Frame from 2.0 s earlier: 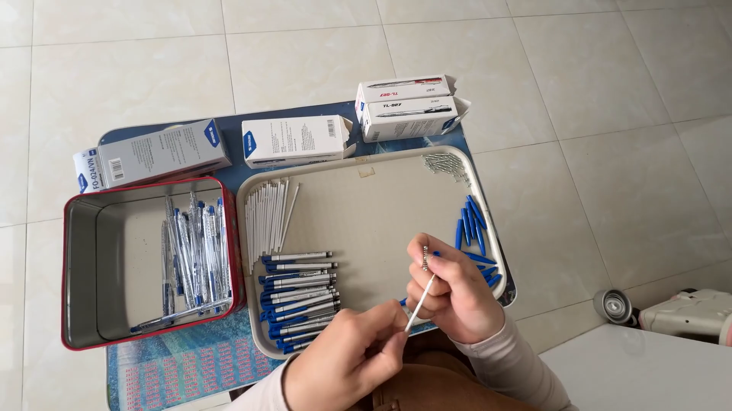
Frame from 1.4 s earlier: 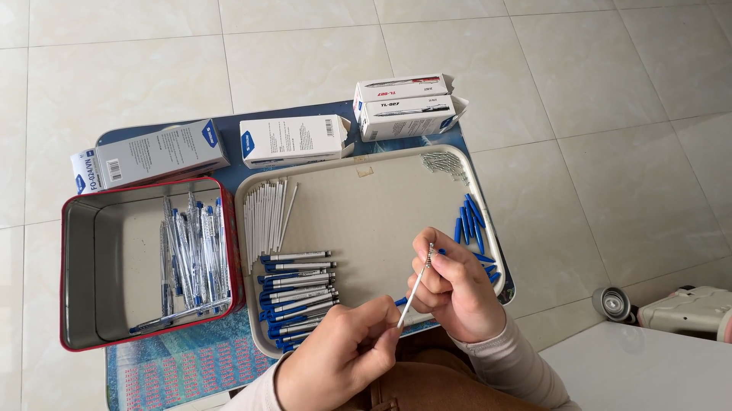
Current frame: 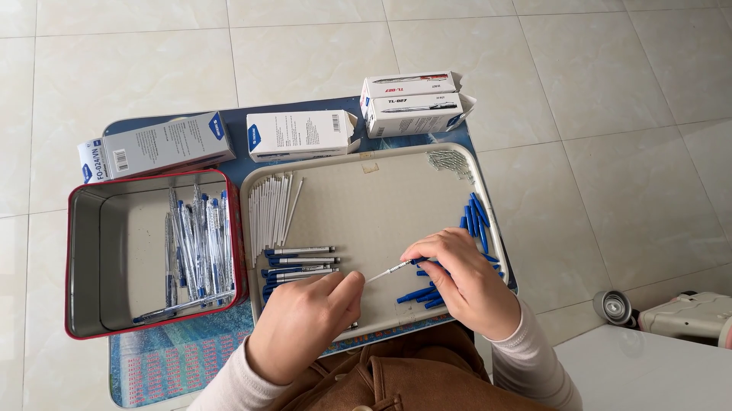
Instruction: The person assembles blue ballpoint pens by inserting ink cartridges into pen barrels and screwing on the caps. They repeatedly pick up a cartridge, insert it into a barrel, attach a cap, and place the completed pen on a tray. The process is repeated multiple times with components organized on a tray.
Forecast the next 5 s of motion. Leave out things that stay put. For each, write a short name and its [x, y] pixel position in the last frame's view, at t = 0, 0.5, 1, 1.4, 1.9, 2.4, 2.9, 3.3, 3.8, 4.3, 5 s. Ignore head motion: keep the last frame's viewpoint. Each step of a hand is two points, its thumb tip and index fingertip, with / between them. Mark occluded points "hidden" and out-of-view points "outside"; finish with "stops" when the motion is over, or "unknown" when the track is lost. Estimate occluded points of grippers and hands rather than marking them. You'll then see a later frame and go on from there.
white ink cartridge: [387, 272] [377, 267] [394, 254] [365, 261] [359, 259] hidden hidden hidden hidden hidden hidden
blue pen grip cap: [422, 260] [397, 263] [415, 257] [410, 255] [406, 254] [390, 271] [388, 270] [389, 275] stops
pen barrel with blue clicker: hidden hidden hidden hidden [318, 262] [349, 276] [345, 275] [349, 280] stops
left hand: [342, 288]/[339, 302] [337, 273]/[341, 284] [314, 271]/[315, 269] [317, 275]/[319, 262] [297, 261]/[302, 272] [355, 281]/[348, 274] [348, 279]/[346, 273] [352, 283]/[346, 277] [354, 284]/[350, 278] [354, 285]/[348, 279] [346, 282]/[348, 280]
right hand: [424, 263]/[407, 263] [407, 270]/[389, 257] [411, 267]/[408, 255] [400, 265]/[395, 254] [394, 263]/[391, 252] [374, 282]/[370, 268] [383, 281]/[384, 269] [391, 279]/[378, 268] [386, 276]/[374, 275] [377, 285]/[377, 279] [378, 294]/[370, 279]

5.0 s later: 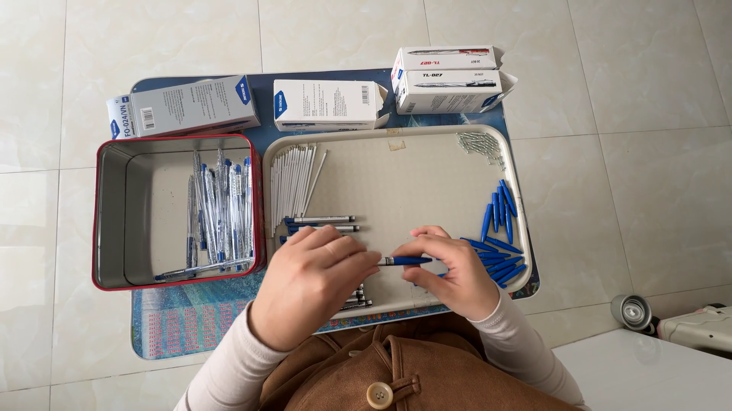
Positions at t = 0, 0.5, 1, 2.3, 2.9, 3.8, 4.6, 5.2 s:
blue pen grip cap: [413, 260] [378, 281] [349, 274] [348, 279] [349, 275] hidden [405, 142] [430, 140]
pen barrel with blue clicker: [379, 261] [316, 246] [256, 244] [260, 247] [259, 244] [312, 285] [373, 144] [385, 144]
left hand: [373, 261]/[374, 259] [269, 234]/[344, 261] [220, 227]/[281, 282] [223, 225]/[278, 257] [204, 224]/[283, 250] [302, 304]/[346, 275] [321, 237]/[327, 231] [312, 197]/[313, 195]
right hand: [403, 276]/[394, 260] [379, 273]/[372, 280] [414, 236]/[379, 253] [423, 232]/[384, 251] [426, 230]/[385, 249] [368, 259]/[357, 256] [407, 150]/[403, 136] [503, 165]/[502, 159]

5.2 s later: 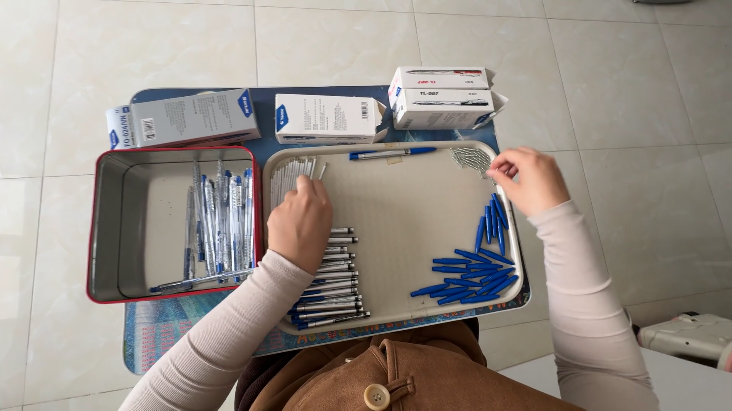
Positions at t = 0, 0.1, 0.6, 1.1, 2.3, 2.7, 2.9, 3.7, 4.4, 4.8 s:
white ink cartridge: [321, 172] [322, 173] [322, 180] [387, 227] [437, 274] [413, 257] [395, 252] [401, 288] [429, 276] [432, 268]
small metal spring: hidden hidden hidden [497, 211] [449, 243] [422, 240] [402, 236] [419, 281] hidden hidden
blue pen grip cap: hidden hidden hidden hidden hidden hidden [431, 290] [444, 277] [456, 277] [464, 258]
left hand: [310, 203]/[311, 201] [307, 204]/[309, 202] [304, 205]/[303, 207] [371, 284]/[368, 274] [422, 310]/[419, 310] [396, 289]/[396, 286] [377, 282]/[376, 282] [367, 299]/[370, 297] [405, 291]/[395, 222] [343, 292]/[347, 281]
right hand: [493, 175]/[493, 169] [490, 182]/[489, 177] [480, 180]/[482, 179] [494, 221]/[498, 232] [448, 252]/[442, 259] [433, 279]/[437, 267] [423, 297]/[432, 284] [433, 282]/[436, 274] [443, 284]/[449, 273] [466, 258]/[453, 257]

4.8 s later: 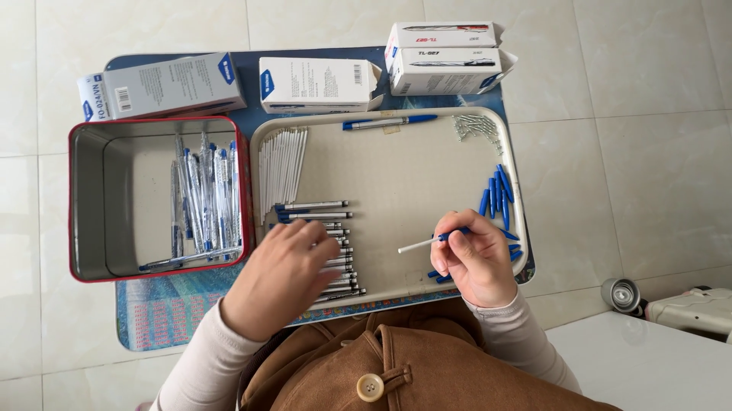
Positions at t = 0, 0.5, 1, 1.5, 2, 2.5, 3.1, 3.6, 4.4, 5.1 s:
white ink cartridge: [419, 244] [389, 244] [380, 250] hidden hidden hidden hidden hidden hidden hidden
blue pen grip cap: [453, 234] [436, 241] [428, 247] [416, 264] [420, 271] [421, 269] [416, 269] [414, 270] [392, 276] [347, 269]
pen barrel with blue clicker: hidden hidden [340, 251] [372, 267] [381, 271] [376, 270] [376, 271] [376, 271] [315, 279] [252, 262]
left hand: [328, 269]/[333, 259] [335, 281]/[327, 282] [326, 252]/[321, 261] [369, 273]/[363, 268] [378, 275]/[369, 271] [368, 275]/[367, 267] [371, 278]/[366, 270] [371, 276]/[364, 270] [253, 281]/[366, 255] [203, 247]/[291, 235]
right hand: [454, 234]/[442, 233] [426, 248]/[418, 240] [418, 255]/[410, 244] [400, 277]/[407, 257] [408, 272]/[394, 268] [404, 276]/[403, 267] [407, 269]/[394, 264] [396, 277]/[395, 263] [376, 286]/[371, 285] [435, 250]/[400, 232]

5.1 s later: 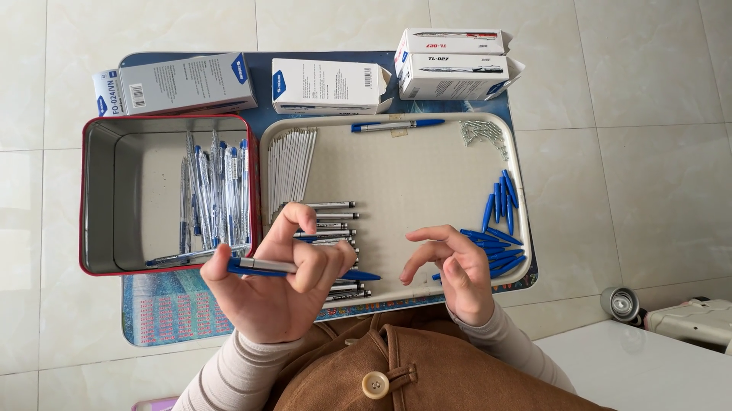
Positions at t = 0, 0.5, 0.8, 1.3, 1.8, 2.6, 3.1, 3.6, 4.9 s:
blue pen grip cap: [361, 275] [360, 274] [365, 267] [415, 160] [414, 138] [431, 143] stops
pen barrel with blue clicker: [270, 266] [268, 265] [289, 277] [376, 155] [378, 137] [383, 142] stops
left hand: [224, 250]/[309, 240] [214, 248]/[309, 233] [249, 277]/[318, 285] [224, 295]/[228, 211] [277, 274]/[290, 232] [297, 197]/[299, 192] [297, 195]/[294, 192] [297, 195]/[296, 194] [300, 195]/[301, 197]
right hand: [447, 258]/[410, 239] [443, 254]/[409, 238] [399, 272]/[388, 247] [412, 168]/[405, 156] [409, 143]/[409, 132] [498, 160]/[494, 155] [487, 152]/[487, 146] [483, 149]/[486, 148] [489, 150]/[488, 144]

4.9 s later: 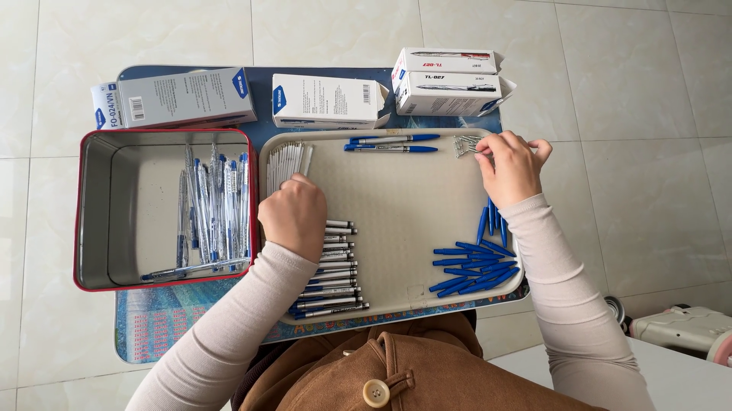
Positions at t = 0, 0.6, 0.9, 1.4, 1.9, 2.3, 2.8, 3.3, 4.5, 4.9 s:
white ink cartridge: [307, 161] [311, 144] [354, 170] [434, 281] [427, 248] [428, 246] [431, 244] [415, 242] [394, 252] [439, 226]
small metal spring: hidden hidden [495, 152] [471, 210] [459, 215] [462, 213] [450, 224] [429, 227] hidden hidden
blue pen grip cap: hidden hidden hidden hidden hidden hidden hidden [456, 245] [432, 252] [441, 245]
left hand: [298, 198]/[298, 200] [294, 186]/[295, 190] [343, 215]/[342, 212] [402, 301]/[420, 304] [400, 288]/[412, 303] [399, 289]/[413, 301] [404, 269]/[404, 278] [387, 267]/[387, 278] [370, 250]/[355, 260] [374, 256]/[374, 236]
right hand: [481, 156]/[480, 150] [482, 163]/[482, 160] [500, 158]/[498, 151] [467, 217]/[456, 213] [467, 208]/[460, 203] [466, 218]/[457, 211] [454, 252]/[454, 211] [461, 248]/[460, 246] [427, 257]/[431, 252] [439, 255]/[439, 241]

